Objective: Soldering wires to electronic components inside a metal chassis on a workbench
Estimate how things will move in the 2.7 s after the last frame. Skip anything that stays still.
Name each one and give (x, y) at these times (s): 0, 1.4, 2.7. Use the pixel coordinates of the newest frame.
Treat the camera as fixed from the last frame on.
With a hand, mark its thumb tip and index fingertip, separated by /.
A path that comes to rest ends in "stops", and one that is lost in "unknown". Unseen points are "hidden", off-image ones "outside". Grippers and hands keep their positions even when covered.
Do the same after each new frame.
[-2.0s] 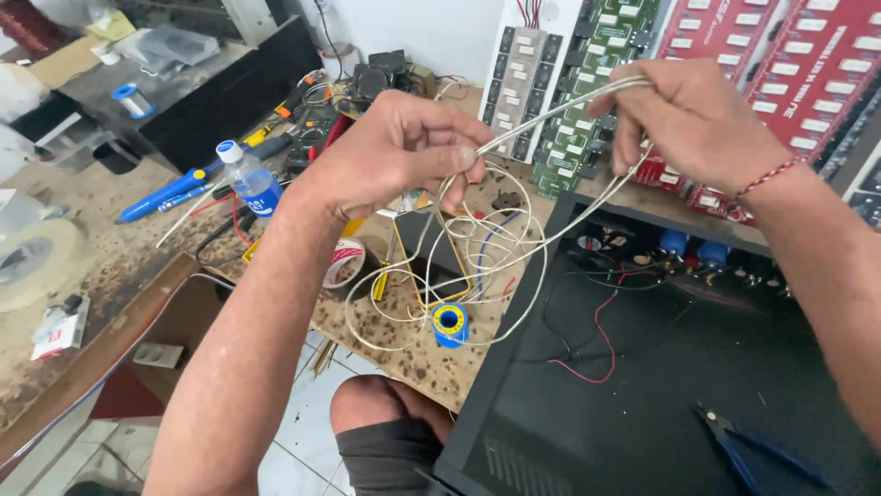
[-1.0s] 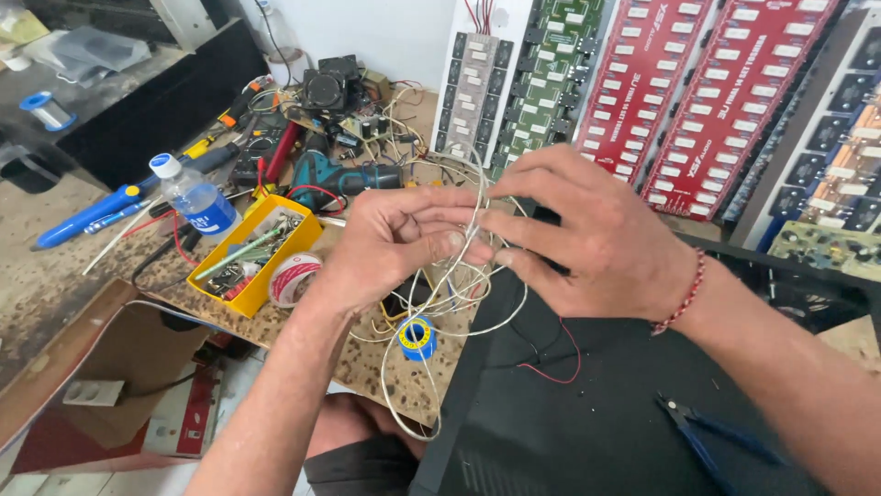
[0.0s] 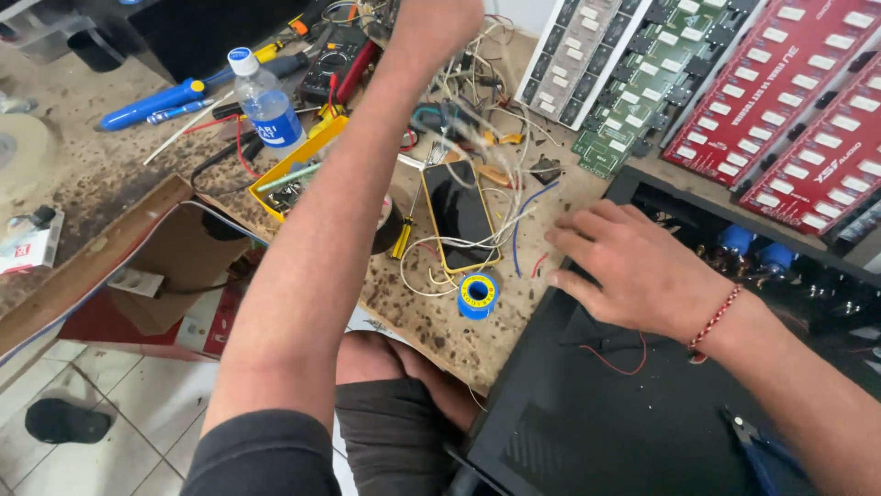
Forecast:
long white wire: (475, 158) (680, 221) (574, 213)
left hand: (459, 21)/(478, 5) (676, 217)/(690, 130) outside
right hand: (551, 278)/(547, 239) outside outside

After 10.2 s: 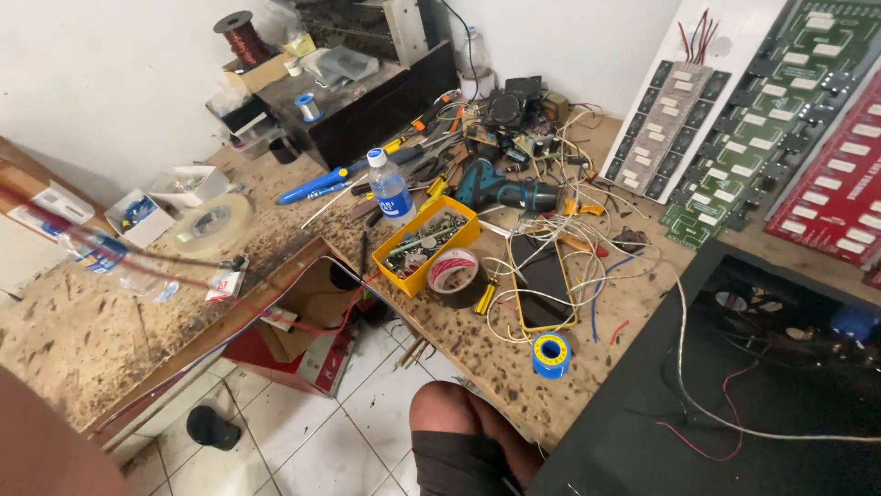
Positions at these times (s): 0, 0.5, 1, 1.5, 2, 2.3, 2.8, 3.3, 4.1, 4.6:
long white wire: hidden (572, 271) (619, 267) (659, 252) (666, 254) (660, 268) (641, 286) (621, 270) (597, 261) (604, 256)
green lighter: hidden hidden hidden outside outside outside (833, 386) (751, 432) (743, 434) (754, 431)

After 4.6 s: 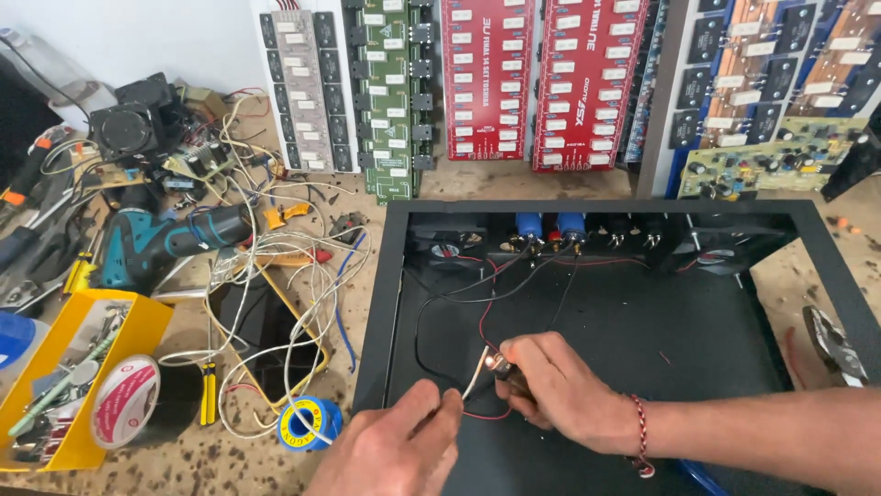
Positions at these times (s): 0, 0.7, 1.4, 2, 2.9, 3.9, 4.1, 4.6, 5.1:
green lighter: (512, 373) (511, 374) (511, 375) (510, 375) (511, 377) (519, 378) (518, 380) (521, 387) (519, 392)
left hand: (452, 429)/(457, 399) (453, 431)/(462, 401) (454, 433)/(462, 399) (452, 431)/(461, 400) (449, 429)/(458, 397) (434, 403)/(446, 393) (435, 401)/(447, 397) (433, 401)/(446, 390) (426, 399)/(439, 386)

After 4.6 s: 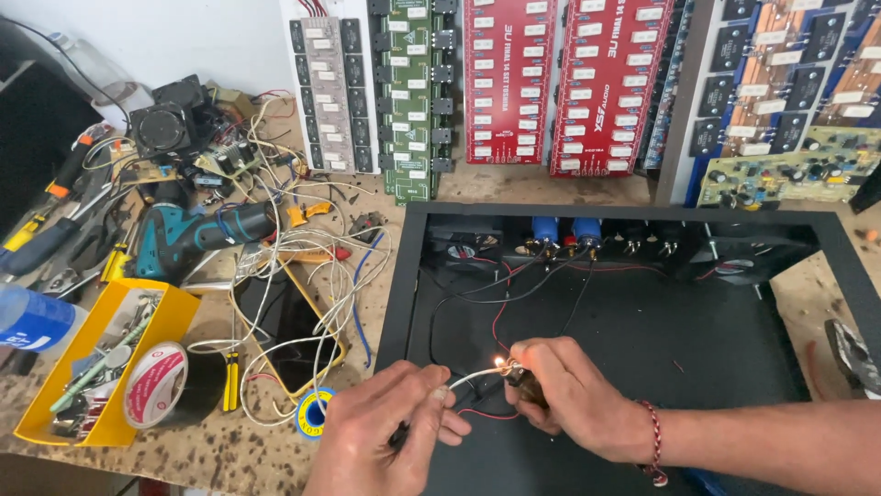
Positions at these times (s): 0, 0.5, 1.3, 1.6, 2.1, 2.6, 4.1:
long white wire: (300, 282) (295, 284) (293, 285) (291, 285) (290, 285) (289, 289) (341, 300)
green lighter: (529, 384) (527, 389) (526, 391) (527, 391) (527, 390) hidden (616, 466)
teal-handled combination pliers: (854, 362) (854, 362) (854, 362) (854, 362) (854, 362) (854, 362) outside
left hand: (442, 394)/(456, 384) (436, 392)/(448, 381) (433, 390)/(448, 379) (432, 389)/(448, 381) (430, 388)/(448, 379) (425, 368)/(452, 347) (673, 336)/(692, 340)
right hand: (521, 350)/(518, 404) (520, 352)/(520, 407) (519, 357)/(522, 409) (521, 355)/(521, 408) (523, 350)/(521, 408) (535, 461)/(533, 441) outside

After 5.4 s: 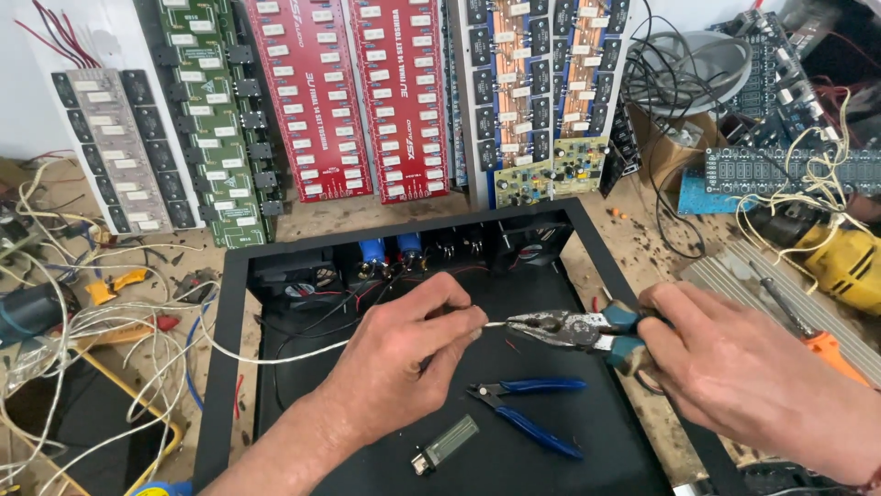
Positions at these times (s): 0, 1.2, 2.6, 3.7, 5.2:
long white wire: (117, 351) (129, 334) (146, 296) (117, 320) hidden
teal-handled combination pliers: (603, 332) (657, 366) (642, 347) stops
left hand: (468, 330)/(484, 325) (448, 292)/(456, 302) (423, 227)/(427, 226) (433, 228)/(436, 228) unknown
right hand: (652, 366)/(661, 345) (694, 402)/(696, 382) (434, 193)/(420, 175) (440, 198)/(431, 192) unknown

